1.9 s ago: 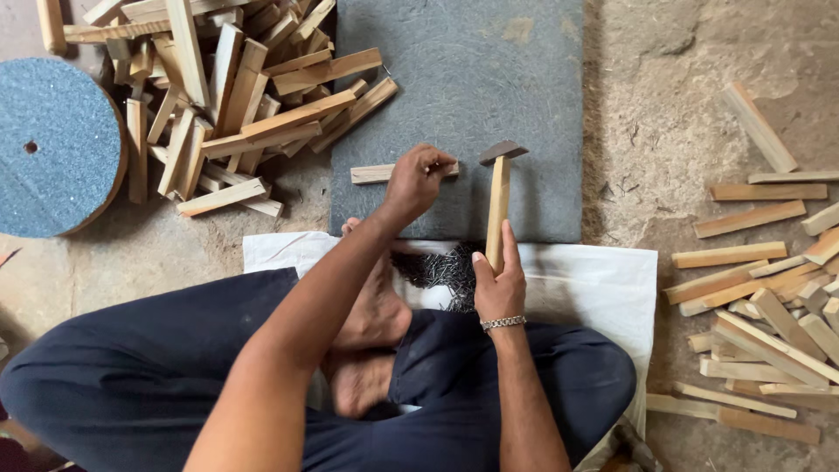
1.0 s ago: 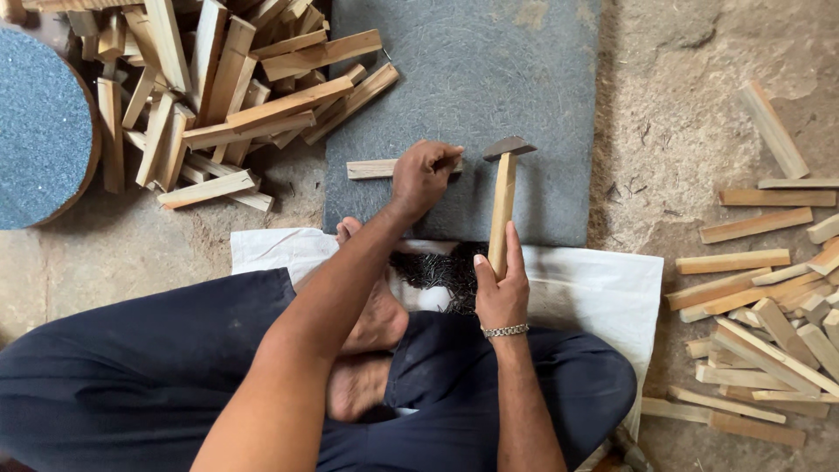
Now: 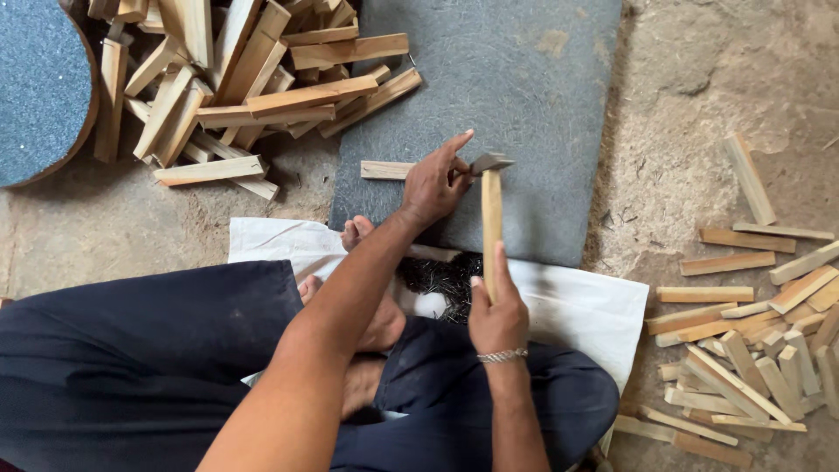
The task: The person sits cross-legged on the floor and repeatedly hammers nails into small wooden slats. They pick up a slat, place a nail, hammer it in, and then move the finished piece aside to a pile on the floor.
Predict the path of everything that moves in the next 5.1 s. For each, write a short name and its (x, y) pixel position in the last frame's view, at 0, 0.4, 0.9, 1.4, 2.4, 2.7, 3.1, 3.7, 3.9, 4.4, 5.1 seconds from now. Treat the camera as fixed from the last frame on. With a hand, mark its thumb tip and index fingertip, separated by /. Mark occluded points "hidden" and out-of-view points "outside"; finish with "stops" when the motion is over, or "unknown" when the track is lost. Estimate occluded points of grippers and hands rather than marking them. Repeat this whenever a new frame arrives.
wooden-handled hammer: (492, 220) (526, 229) (523, 243) (497, 245) (499, 222) (539, 225) (549, 250) (509, 238) (511, 237) (514, 240) (520, 234)
yellow-orange wooden slat: hidden hidden hidden hidden (769, 332) (778, 320) (537, 186) (440, 188) stops
left hand: (472, 178)/(471, 129) (457, 176)/(461, 129) (454, 188)/(466, 160) (253, 103)/(246, 89) (697, 328)/(694, 324) (680, 287)/(680, 302) (468, 211)/(476, 194) (439, 311)/(447, 292) (435, 304)/(438, 299) (449, 300)/(460, 294) (452, 256)/(460, 246)
right hand: (475, 278)/(503, 242) (491, 282)/(526, 264) (491, 280)/(527, 254) (467, 285)/(496, 256) (465, 274)/(492, 248) (512, 269)/(524, 253) (517, 275)/(548, 256) (479, 282)/(515, 251) (482, 284)/(517, 253) (483, 284)/(520, 252) (488, 276)/(527, 247)

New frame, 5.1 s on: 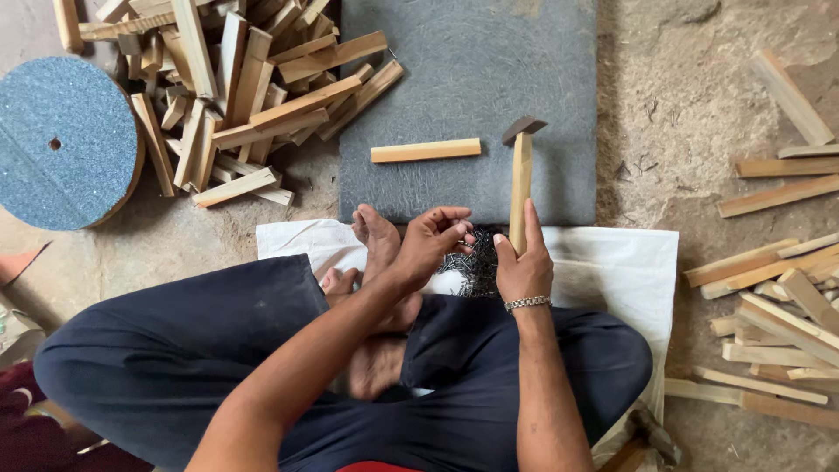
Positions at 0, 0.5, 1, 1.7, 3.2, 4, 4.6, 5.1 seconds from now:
wooden-handled hammer: (520, 187) (518, 178) (540, 187) (501, 190) (511, 179) (492, 182) (515, 193) (520, 192)
yellow-orange wooden slat: (426, 151) (426, 151) (426, 151) (426, 151) (411, 143) (399, 146) (403, 147) (433, 147)
left hand: (461, 224)/(468, 214) (555, 232)/(556, 195) (479, 280)/(483, 255) (481, 253)/(483, 248) (466, 141)/(477, 131) (469, 145)/(454, 99) (460, 155)/(461, 118) (480, 138)/(467, 129)
right hand: (497, 235)/(531, 198) (493, 235)/(518, 204) (510, 230)/(546, 198) (489, 242)/(517, 202) (497, 233)/(525, 194) (485, 239)/(509, 199) (497, 246)/(526, 210) (499, 238)/(532, 203)

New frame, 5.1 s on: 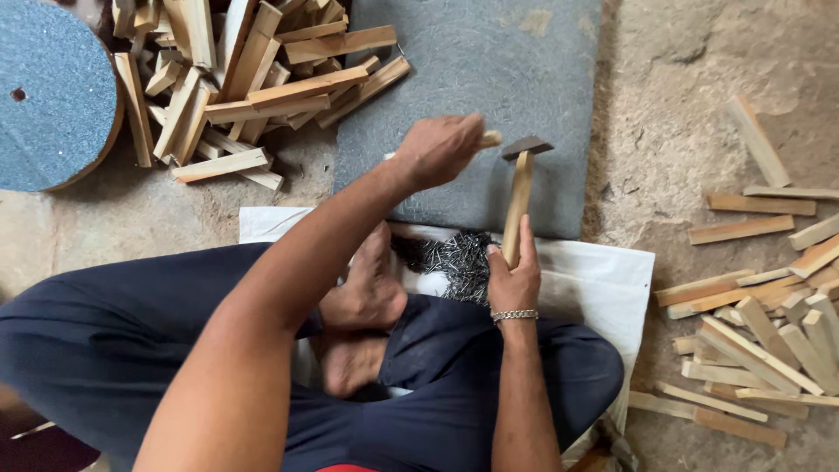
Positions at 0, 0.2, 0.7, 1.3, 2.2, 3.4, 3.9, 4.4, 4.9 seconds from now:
wooden-handled hammer: (518, 202) (522, 204) (518, 200) (500, 204) (511, 195) (507, 192) (508, 184) (529, 190) (503, 217)
yellow-orange wooden slat: (446, 147) (475, 128) (434, 146) (426, 141) (426, 141) (412, 133) (399, 135) (398, 135) (418, 150)
left hand: (486, 142)/(474, 131) (457, 119)/(448, 94) (421, 159)/(419, 140) (451, 259)/(453, 249) (455, 180)/(456, 163) (465, 149)/(474, 138) (464, 149)/(456, 105) (455, 152)/(447, 100) (455, 160)/(465, 130)
right hand: (492, 245)/(528, 214) (492, 245)/(530, 216) (492, 246)/(527, 212) (484, 255)/(511, 216) (487, 245)/(520, 208) (487, 244)/(520, 208) (482, 243)/(516, 210) (485, 243)/(524, 217) (477, 252)/(513, 221)

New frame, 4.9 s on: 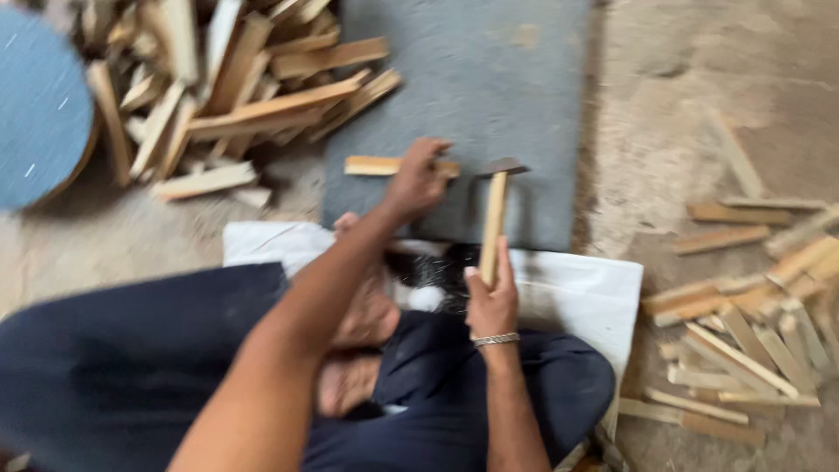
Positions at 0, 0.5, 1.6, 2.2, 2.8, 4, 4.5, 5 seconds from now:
wooden-handled hammer: (493, 223) (508, 201) (515, 180) (540, 210) (503, 212) (515, 197) (511, 197) (484, 196)
yellow-orange wooden slat: (401, 167) hidden hidden (252, 50) stops
two-tone wooden slat: (688, 292) (688, 292) (736, 244) (437, 167) (421, 156) (410, 150) (409, 147) (399, 149)
left hand: (441, 165)/(450, 135) (327, 100)/(325, 92) (687, 216)/(679, 233) (386, 168)/(398, 156) (447, 271)/(441, 265) (454, 145)/(461, 139) (454, 149)/(463, 139) (458, 154)/(449, 110)
right hand: (469, 260)/(504, 226) (478, 242)/(515, 215) (487, 244)/(487, 234) (506, 249)/(552, 218) (480, 262)/(512, 223) (489, 251)/(523, 213) (486, 246)/(520, 210) (469, 251)/(494, 214)

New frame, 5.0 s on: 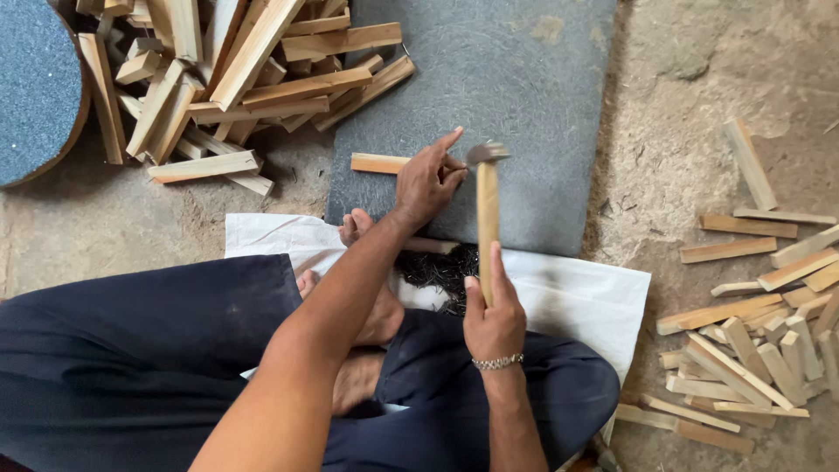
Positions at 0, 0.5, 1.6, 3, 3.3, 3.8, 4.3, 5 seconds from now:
wooden-handled hammer: (488, 223) (483, 220) (524, 233) (507, 228) (507, 227) (509, 225) (517, 224) (518, 218)
two-tone wooden slat: (406, 165) (405, 165) (483, 161) (432, 173) (432, 173) (432, 173) (432, 173) (431, 160)
left hand: (465, 174)/(460, 130) (462, 176)/(457, 124) (497, 175)/(487, 158) (451, 290)/(449, 281) (446, 297)/(456, 286) (455, 273)/(443, 269) (470, 194)/(477, 185) (475, 160)/(485, 153)
right hand: (468, 277)/(497, 241) (473, 271)/(501, 235) (490, 278)/(527, 250) (486, 278)/(517, 241) (486, 276)/(518, 241) (480, 271)/(517, 237) (486, 268)/(524, 235) (486, 266)/(525, 232)

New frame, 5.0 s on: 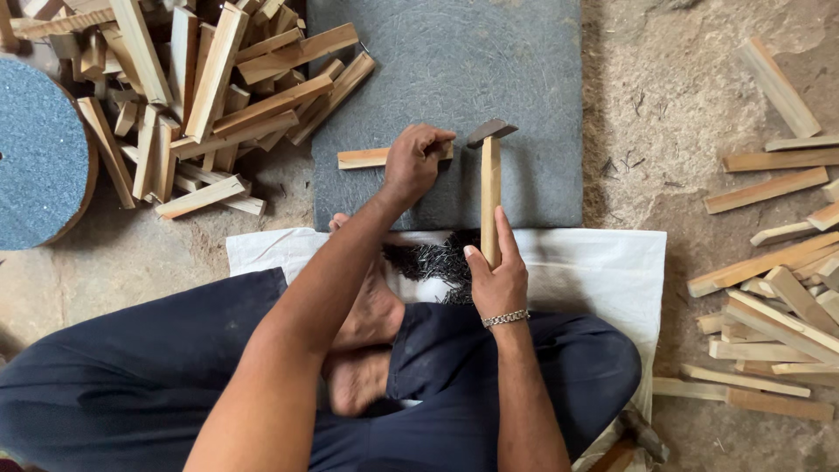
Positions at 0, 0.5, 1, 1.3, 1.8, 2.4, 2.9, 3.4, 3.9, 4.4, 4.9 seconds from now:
wooden-handled hammer: (490, 194) (490, 193) (485, 188) (473, 194) (489, 190) (491, 208) (501, 226) (486, 185) (504, 199) (506, 228) (511, 213)
two-tone wooden slat: (392, 156) (391, 156) (386, 156) (384, 159) (383, 160) (384, 168) (344, 113) hidden hidden hidden (161, 27)
orange wooden slat: (760, 265) (760, 265) (760, 265) (760, 265) (760, 265) (760, 265) (760, 265) (760, 265) (785, 286) (668, 159) (391, 173)
left hand: (442, 147)/(450, 138) (441, 148)/(451, 136) (447, 153)/(443, 119) (447, 153)/(432, 103) (441, 157)/(420, 103) (429, 159)/(430, 120) (329, 167)/(349, 150) (576, 199)/(589, 193) (748, 304)/(736, 288) (597, 172)/(599, 180) (344, 177)/(332, 165)
right hand: (468, 248)/(500, 207) (467, 249)/(500, 207) (467, 255)/(496, 214) (461, 251)/(489, 210) (467, 256)/(498, 221) (473, 256)/(507, 218) (472, 270)/(506, 237) (462, 245)/(476, 217) (481, 248)/(508, 210) (487, 249)/(514, 220) (479, 261)/(517, 227)

